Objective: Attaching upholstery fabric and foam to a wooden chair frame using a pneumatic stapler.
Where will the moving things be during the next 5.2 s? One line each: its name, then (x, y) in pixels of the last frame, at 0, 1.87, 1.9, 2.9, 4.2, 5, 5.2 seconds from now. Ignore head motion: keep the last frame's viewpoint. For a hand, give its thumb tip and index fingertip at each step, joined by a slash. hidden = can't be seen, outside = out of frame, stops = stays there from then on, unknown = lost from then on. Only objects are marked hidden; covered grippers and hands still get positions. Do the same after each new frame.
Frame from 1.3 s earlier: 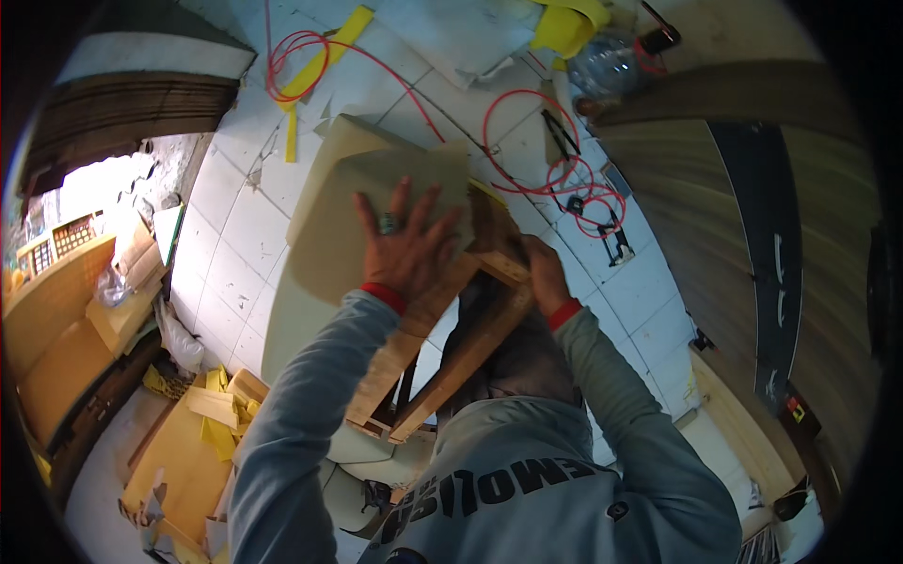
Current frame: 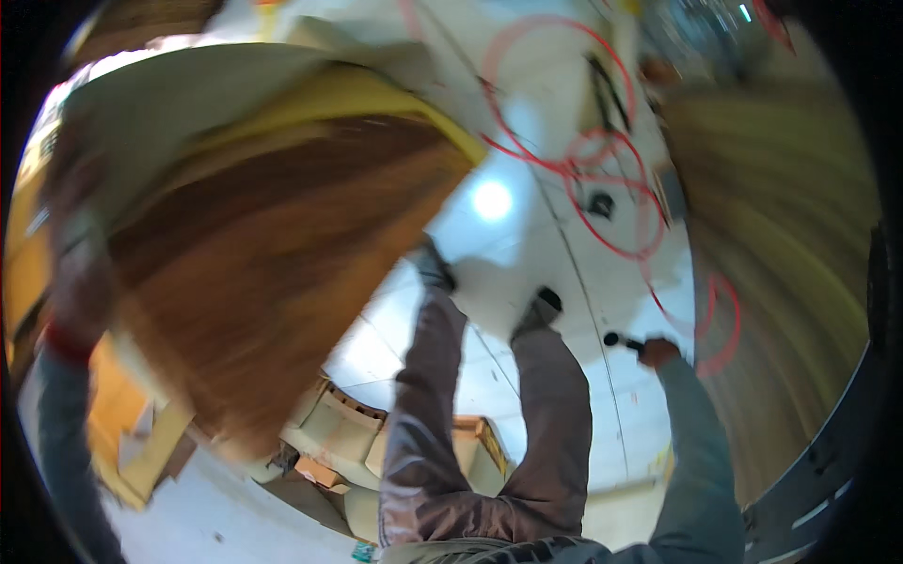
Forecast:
wooden chair with beige upholstery: (268, 226) (141, 320) (136, 320) (177, 287) (201, 290) (172, 306) (176, 296)
pneumatic stapler: (629, 344) (146, 391) (147, 393) (157, 419) stops
left hand: (92, 240)/(113, 149) (196, 397)/(168, 367) (190, 399)/(168, 376) (248, 319)/(254, 314) (269, 348)/(269, 334) (211, 383)/(223, 371) (226, 387)/(232, 379)
right hand: (642, 354)/(648, 352) (234, 407)/(156, 348) (229, 402)/(151, 348) (167, 369)/(181, 368) (205, 390)/(219, 398) (210, 390)/(223, 399) (212, 388)/(227, 402)

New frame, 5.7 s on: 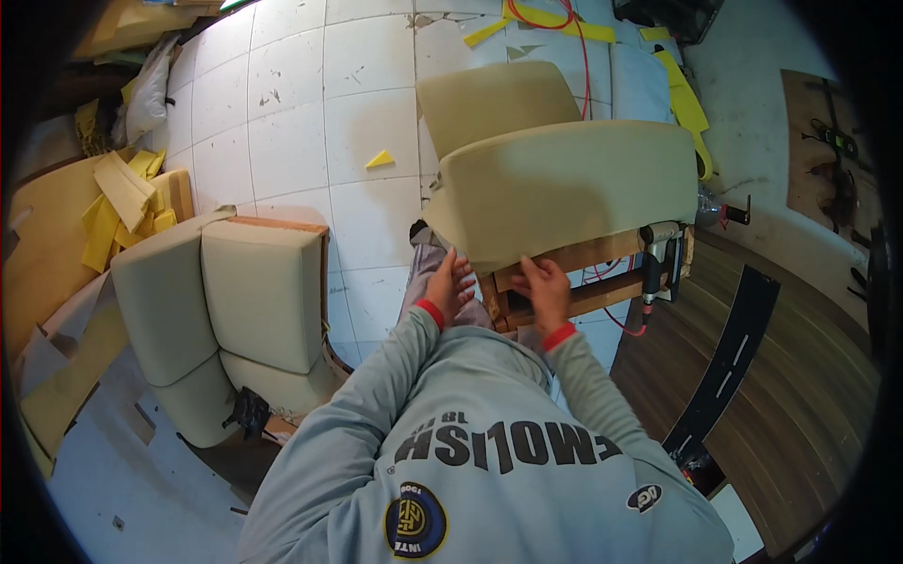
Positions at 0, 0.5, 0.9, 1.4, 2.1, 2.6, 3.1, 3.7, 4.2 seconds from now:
wooden chair with beige upholstery: (553, 195) (553, 194) (554, 196) (553, 196) (548, 194) (546, 194) (546, 194) (573, 183) (572, 183)
pneumatic stapler: (659, 257) (659, 257) (659, 257) (665, 257) (532, 298) (509, 301) (618, 272) (582, 288) (686, 241)
left hand: (464, 258)/(471, 265) (466, 251)/(471, 261) (476, 267)/(476, 267) (482, 271)/(478, 274) (485, 271)/(485, 270) (484, 270)/(485, 271) (472, 261)/(466, 270) (503, 207)/(479, 160) (507, 120)/(506, 129)
right hand: (531, 259)/(535, 261) (493, 254)/(493, 269) (493, 267)/(500, 282) (618, 246)/(653, 245) (534, 317)/(540, 299) (510, 321)/(518, 306) (605, 273)/(611, 276) (573, 304)/(599, 282) (667, 245)/(692, 240)

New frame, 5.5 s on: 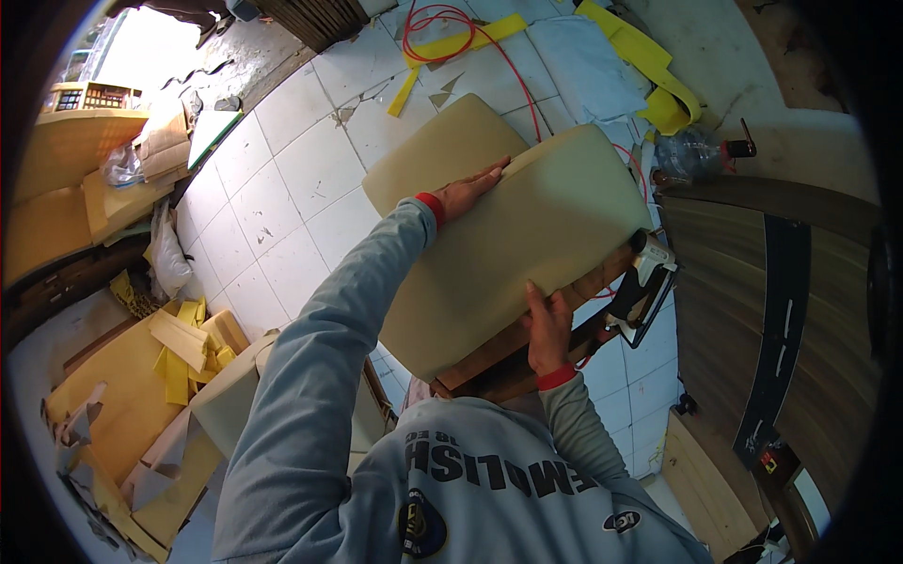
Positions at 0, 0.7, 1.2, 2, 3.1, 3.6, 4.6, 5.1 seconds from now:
wooden chair with beige upholstery: (508, 247) (498, 251) (498, 246) (495, 249) (505, 251) (505, 258) (503, 260) (496, 267)
pneumatic stapler: (642, 285) (642, 285) (642, 285) (642, 285) (642, 285) (649, 298) (606, 314) (627, 277)
left hand: (497, 172)/(505, 160) (433, 249)/(431, 222) (525, 225)/(514, 180) (429, 324)/(382, 283) (534, 307)/(560, 280) (538, 306)/(564, 279) (538, 324)/(567, 281) (404, 219)/(419, 222)
right hand: (532, 288)/(532, 283) (548, 302)/(544, 299) (549, 301)/(547, 299) (549, 300)/(547, 296) (566, 290)/(569, 299) (625, 304)/(645, 293) (595, 319)/(613, 307) (480, 342)/(481, 338)

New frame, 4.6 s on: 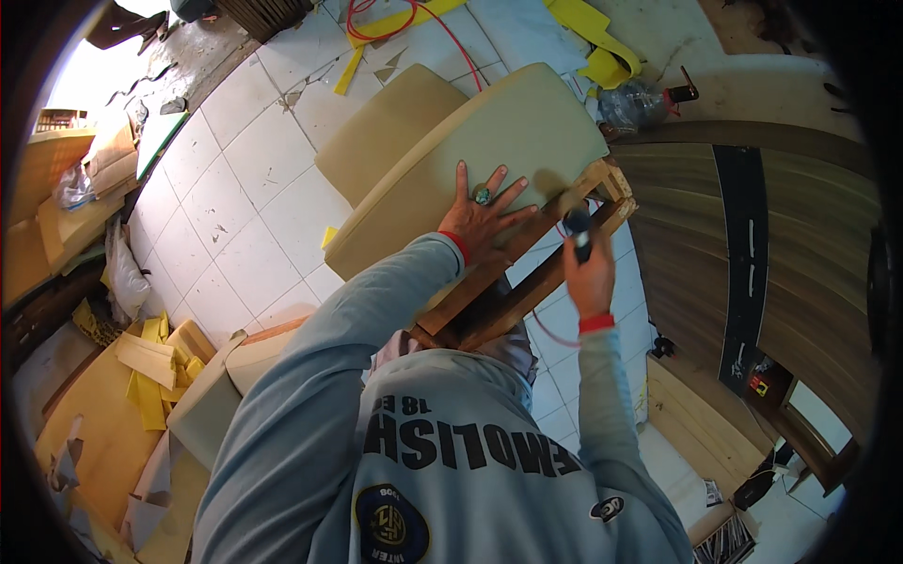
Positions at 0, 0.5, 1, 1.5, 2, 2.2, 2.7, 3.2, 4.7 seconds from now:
pneumatic stapler: (577, 233) (592, 194) (592, 194) (592, 194) (592, 194) (591, 186) (591, 223) (517, 279) (546, 217)
left hand: (511, 254)/(534, 207) (366, 168)/(379, 176) (389, 195)/(382, 172) (462, 263)/(480, 233) (467, 266)/(487, 238) (466, 262)/(488, 237) (471, 259)/(494, 237) (471, 261)/(494, 236) (430, 277)/(441, 243)
right hand: (568, 238)/(583, 225) (456, 280)/(456, 278) (452, 279)/(457, 283) (465, 268)/(460, 274) (505, 246)/(517, 249) (563, 204)/(599, 185) (575, 238)/(589, 225) (517, 298)/(526, 282) (434, 294)/(437, 300)

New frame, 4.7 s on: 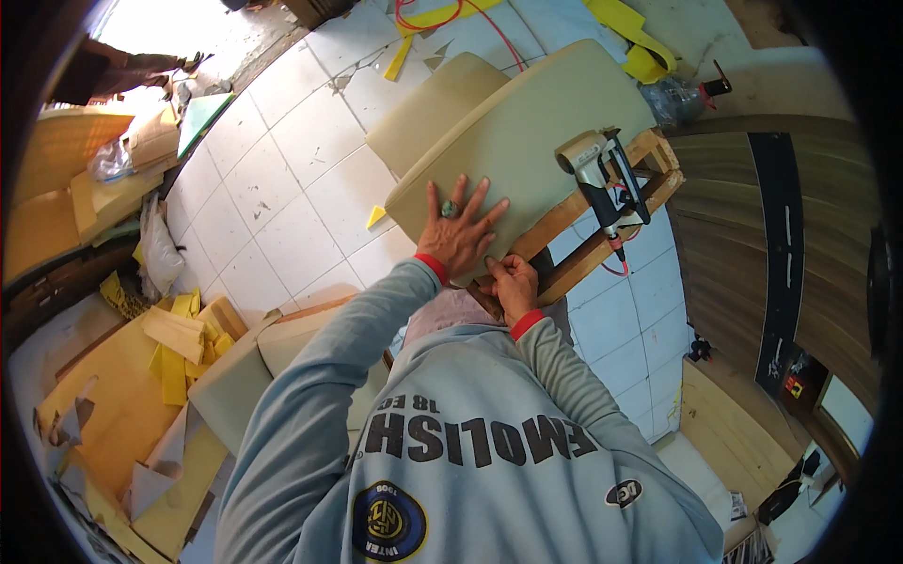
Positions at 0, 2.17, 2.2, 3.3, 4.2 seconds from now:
wooden chair with beige upholstery: (516, 164) (519, 172) (519, 173) (518, 174) (532, 148)
pneumatic stapler: (604, 178) (537, 267) (537, 268) (523, 291) (507, 264)
left hand: (489, 235)/(502, 199) (501, 245)/(524, 218) (500, 244)/(524, 218) (494, 234)/(505, 199) (520, 78)/(522, 73)
right hand: (491, 256)/(493, 263) (538, 288)/(546, 276) (536, 289)/(544, 278) (525, 311)/(531, 289) (622, 145)/(618, 147)

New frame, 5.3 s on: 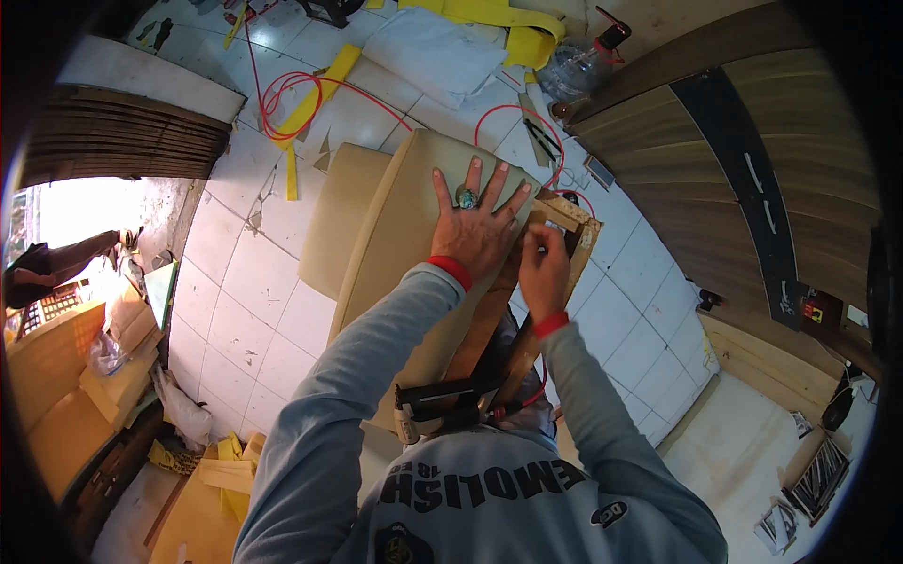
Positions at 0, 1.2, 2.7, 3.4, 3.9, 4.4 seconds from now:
wooden chair with beige upholstery: (430, 265) hidden (420, 273) (419, 279) stops
pneumatic stapler: (440, 407) (574, 221) (553, 256) (545, 284) (530, 302) (520, 320)
right hand: (519, 242)/(523, 239) (574, 239)/(578, 228) (555, 276)/(558, 256) (549, 301)/(549, 276) (539, 320)/(542, 299) (531, 336)/(531, 314)

